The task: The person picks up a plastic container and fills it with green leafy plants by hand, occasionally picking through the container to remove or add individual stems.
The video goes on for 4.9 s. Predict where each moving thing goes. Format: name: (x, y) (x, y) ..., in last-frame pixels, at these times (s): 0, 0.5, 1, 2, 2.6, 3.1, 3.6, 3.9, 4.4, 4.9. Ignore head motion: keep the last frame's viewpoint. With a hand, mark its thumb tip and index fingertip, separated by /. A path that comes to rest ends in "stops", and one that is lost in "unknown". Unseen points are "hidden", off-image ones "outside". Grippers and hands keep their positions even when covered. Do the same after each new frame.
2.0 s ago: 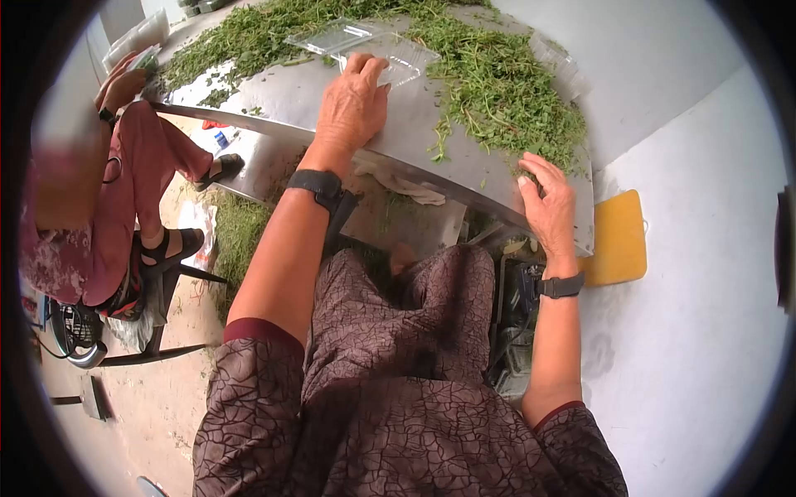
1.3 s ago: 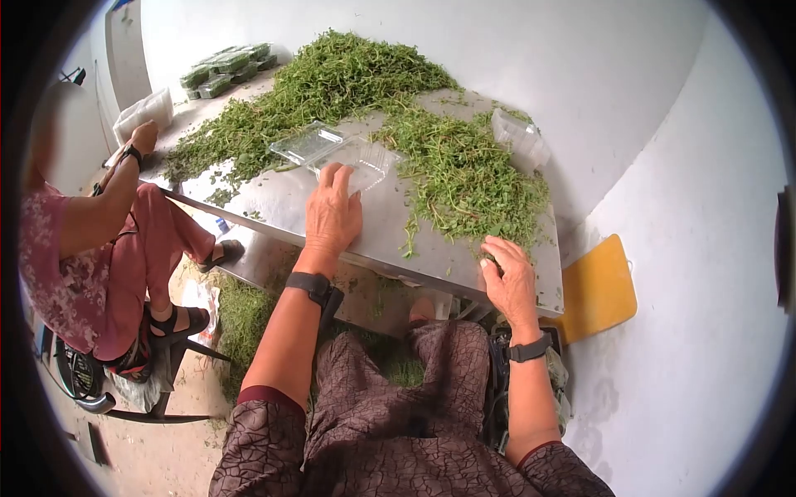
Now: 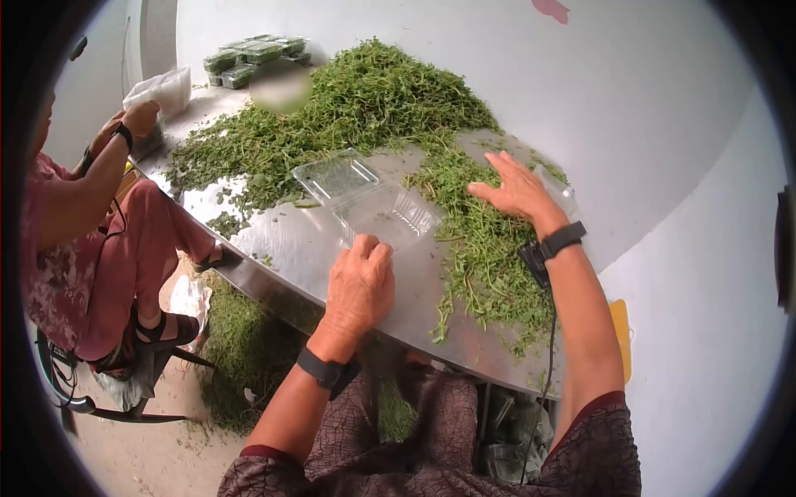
clear plastic clamshell container: (367, 200) (367, 201) (383, 210) (377, 203) (376, 206) (369, 202) (391, 221) stops
left hand: (381, 268)/(387, 253) (384, 267)/(386, 256) (388, 270)/(392, 255) (386, 262)/(381, 257) (382, 260)/(384, 250) (382, 259)/(381, 248) (395, 277)/(402, 257) (385, 272)/(400, 251) (398, 272)/(394, 240) (403, 266)/(387, 232)
right hand: (469, 189)/(491, 154) (458, 208)/(451, 196) (546, 223)/(544, 203) (492, 246)/(482, 224) (533, 245)/(539, 208) (447, 257)/(443, 241) (557, 255)/(555, 254) (540, 277)/(548, 253) (564, 302)/(568, 296) (554, 359)/(556, 355)

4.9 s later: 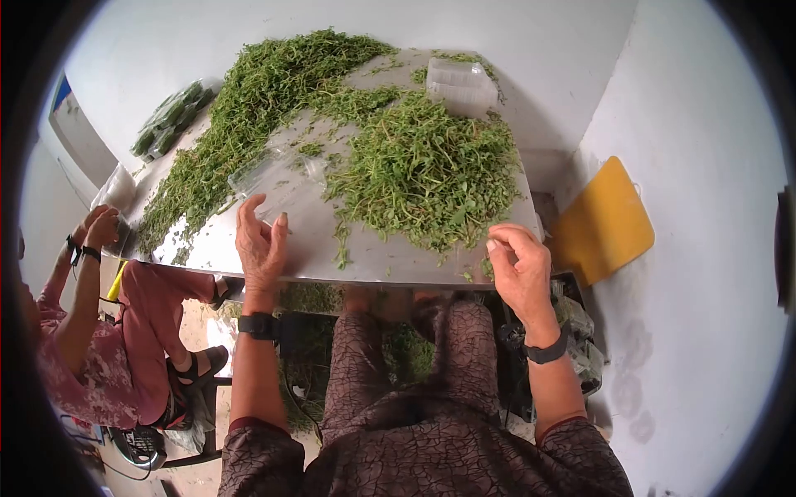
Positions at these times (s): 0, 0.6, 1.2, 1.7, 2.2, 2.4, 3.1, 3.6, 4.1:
left hand: (284, 216)/(264, 197) (257, 213)/(255, 196) (250, 217)/(246, 202) (257, 231)/(240, 213) (405, 430)/(412, 426) (404, 436)/(410, 433) (350, 452)/(357, 443) (345, 475)/(361, 438) (365, 463)/(373, 439)
right hand: (493, 242)/(493, 236) (490, 248)/(490, 242) (491, 246)/(490, 241) (493, 246)/(492, 240) (491, 247)/(490, 241) (492, 246)/(491, 240) (443, 409)/(441, 402) (461, 429)/(447, 428) (454, 428)/(434, 424)

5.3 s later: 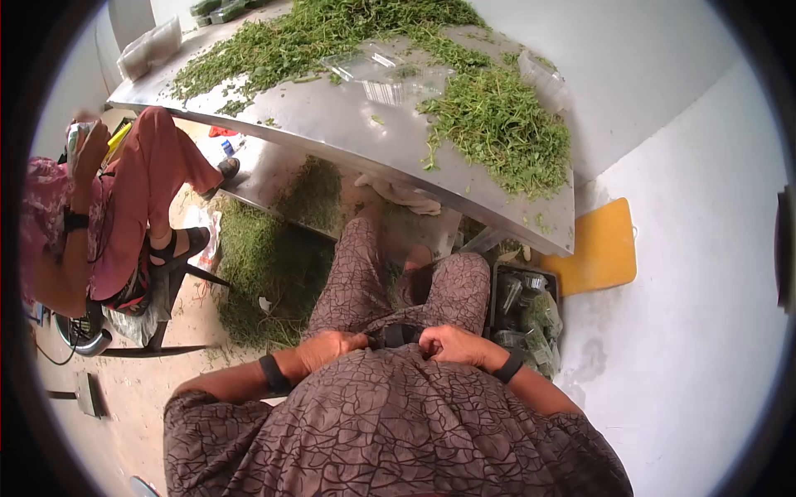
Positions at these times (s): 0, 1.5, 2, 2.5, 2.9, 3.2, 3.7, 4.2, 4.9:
clear plastic clamshell container: (384, 75) (384, 75) (384, 75) (384, 75) (394, 77) (398, 88) (404, 91) (392, 86) (398, 84)
small green leafy sprig: hidden hidden (496, 81) (412, 69) stops
left hand: (359, 362)/(367, 346) (469, 124)/(494, 105) (477, 83)/(484, 74) (391, 76)/(400, 49) (400, 123)/(416, 108) (386, 127)/(420, 116) (386, 127)/(418, 119) (385, 139)/(419, 121) (391, 126)/(413, 116)
right hand: (428, 365)/(426, 352) (469, 291)/(464, 296) (472, 288)/(466, 295) (472, 286)/(466, 294) (473, 284)/(466, 293) (471, 289)/(465, 293) (496, 154)/(492, 115) (426, 111)/(418, 98) (436, 115)/(437, 118)

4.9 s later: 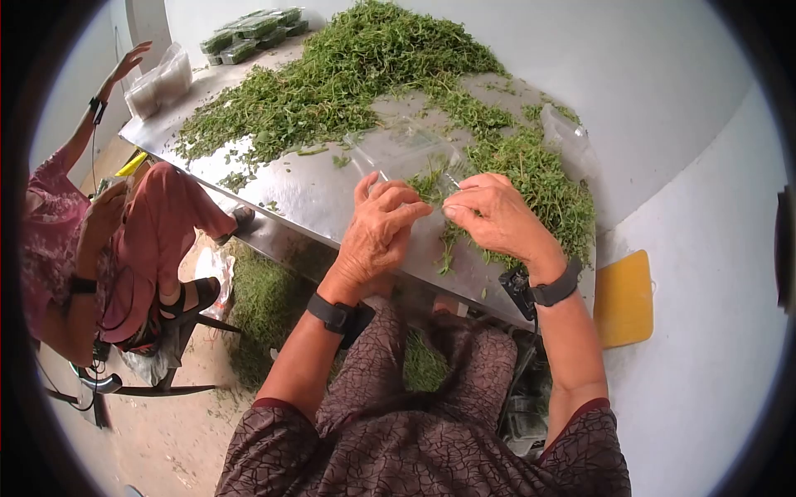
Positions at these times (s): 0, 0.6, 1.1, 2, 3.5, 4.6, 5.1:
handful of green leafy stems: hidden hidden hidden hidden hidden (481, 154) (438, 190)
left hand: (402, 221)/(427, 211) (399, 216)/(419, 208) (399, 216)/(417, 210) (393, 218)/(415, 199) (433, 227)/(415, 188) (427, 224)/(411, 193) (406, 206)/(398, 183)
right hand: (452, 211)/(453, 211) (539, 177)/(552, 173) (557, 173)/(562, 179) (504, 195)/(504, 187) (551, 221)/(560, 207) (507, 134)/(499, 139) (493, 209)/(487, 210)

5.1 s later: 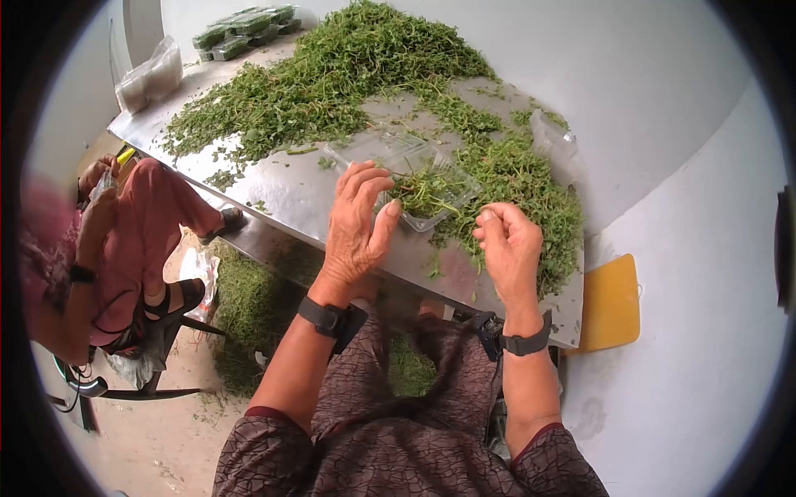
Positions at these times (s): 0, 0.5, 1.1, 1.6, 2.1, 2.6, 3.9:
clear plastic clamshell container: (403, 178) (403, 178) (417, 216) (430, 318) (410, 340) (388, 328) (397, 335)
handful of green leafy stems: (429, 191) (429, 191) (431, 231) (440, 349) (422, 381) (408, 371) (397, 393)
left hand: (397, 208)/(389, 185) (404, 212)/(399, 187) (389, 274)/(406, 256) (392, 396)/(414, 379) (401, 359)/(414, 330) (378, 341)/(389, 328) (398, 385)/(403, 349)
right hand: (484, 213)/(478, 213) (463, 258)/(462, 254) (507, 252)/(488, 243) (483, 329)/(474, 302) (471, 357)/(459, 333) (433, 460)/(435, 412) (425, 394)/(412, 380)

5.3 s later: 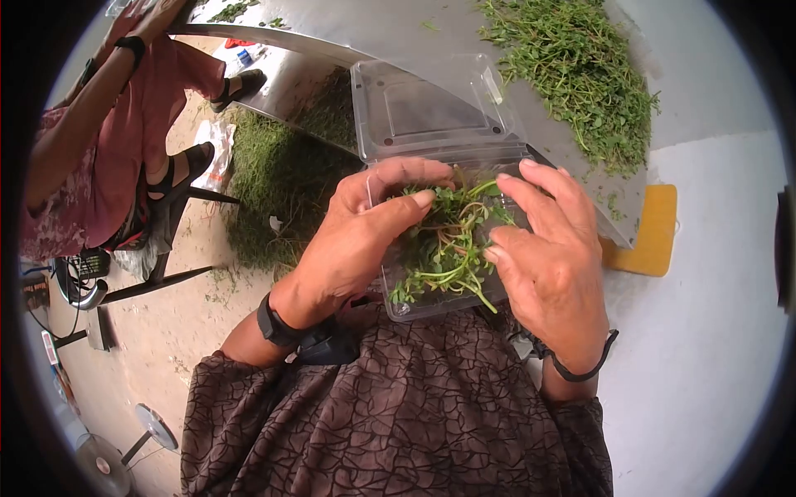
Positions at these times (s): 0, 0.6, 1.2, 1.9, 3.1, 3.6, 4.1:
clear plastic clamshell container: (445, 180) (444, 170) (441, 169) (434, 169) (424, 150) (403, 134) (401, 117)
handful of green leafy stems: (450, 246) (435, 238) (456, 230) (454, 229) (434, 212) (427, 192) (426, 187)
left hand: (425, 199)/(445, 176) (434, 193)/(451, 169) (422, 188)/(442, 166) (412, 187)/(436, 167) (394, 181)/(418, 163) (355, 147)/(390, 137) (357, 145)/(392, 136)
right hand: (507, 252)/(511, 239) (467, 276)/(461, 258) (505, 248)/(505, 224) (481, 303)/(479, 290) (437, 298)/(434, 268) (586, 65)/(574, 43) (590, 38)/(588, 41)

